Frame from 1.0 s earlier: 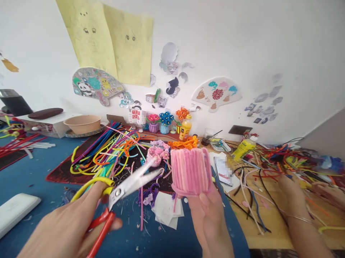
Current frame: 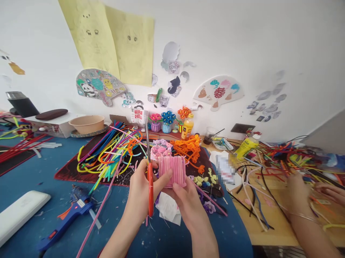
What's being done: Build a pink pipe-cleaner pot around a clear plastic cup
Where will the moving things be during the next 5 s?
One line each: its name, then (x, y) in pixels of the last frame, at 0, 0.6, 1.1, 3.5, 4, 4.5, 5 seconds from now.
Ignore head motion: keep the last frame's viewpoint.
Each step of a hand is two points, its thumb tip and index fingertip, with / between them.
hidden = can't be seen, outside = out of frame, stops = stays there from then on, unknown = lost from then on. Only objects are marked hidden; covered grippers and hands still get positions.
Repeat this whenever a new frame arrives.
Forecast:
pink pipe-cleaner covered plastic cup: (172, 172) (168, 171) (168, 172) (216, 185) (214, 185) (204, 181) (191, 179)
scissors with red and yellow handles: (150, 169) (147, 169) (145, 172) hidden hidden (137, 206) (163, 188)
right hand: (174, 181)/(169, 164) (187, 172)/(181, 161) (184, 173)/(177, 163) (197, 202)/(223, 175) (198, 200)/(221, 171) (205, 198)/(210, 165) (181, 193)/(198, 164)

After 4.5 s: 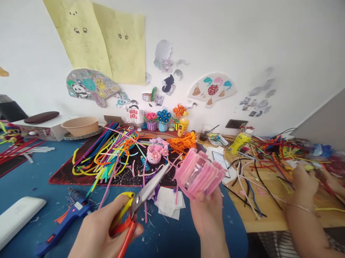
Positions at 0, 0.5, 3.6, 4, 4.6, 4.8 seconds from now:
pink pipe-cleaner covered plastic cup: (198, 175) (187, 174) hidden hidden (183, 180) (182, 180)
scissors with red and yellow handles: (135, 204) (159, 184) (141, 203) (138, 203) stops
left hand: (141, 217)/(130, 223) (175, 193)/(164, 194) (124, 207)/(132, 198) (125, 208)/(131, 199) (120, 204)/(127, 202) (118, 205)/(126, 202)
right hand: (199, 190)/(204, 160) (177, 188)/(193, 160) unknown

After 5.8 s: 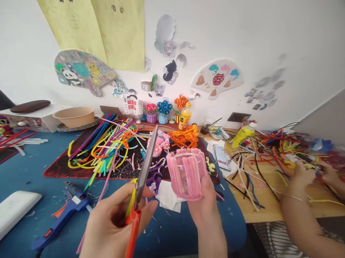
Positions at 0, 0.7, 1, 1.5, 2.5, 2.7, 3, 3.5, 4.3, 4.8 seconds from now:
pink pipe-cleaner covered plastic cup: (187, 174) (189, 175) (187, 176) (190, 175) (185, 176) (185, 176) (187, 177) (186, 180) (173, 184) (174, 186)
scissors with red and yellow handles: (138, 195) (167, 188) (165, 187) (150, 190) (166, 189) (166, 189) (163, 194) (145, 198) (144, 187) (143, 189)
left hand: (156, 200)/(147, 200) (180, 205)/(170, 209) (178, 202)/(166, 212) (177, 186)/(167, 202) (170, 206)/(160, 213) (171, 205)/(161, 215) (178, 198)/(169, 210) (172, 193)/(162, 206) (170, 196)/(154, 194) (169, 195)/(155, 194)
right hand: (201, 174)/(191, 154) (189, 188)/(197, 158) (185, 185)/(198, 156) (198, 181)/(198, 155) (184, 185)/(193, 159) (182, 186)/(193, 160) (192, 186)/(192, 158) (199, 185)/(192, 157) (184, 181)/(169, 165) (173, 203)/(177, 165)

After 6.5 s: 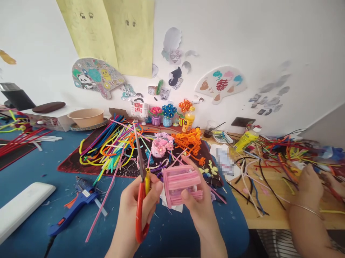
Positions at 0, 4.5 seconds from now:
pink pipe-cleaner covered plastic cup: (182, 186) (191, 131)
scissors with red and yellow handles: (143, 181) (118, 173)
right hand: (182, 189)/(183, 158) (201, 117)/(175, 106)

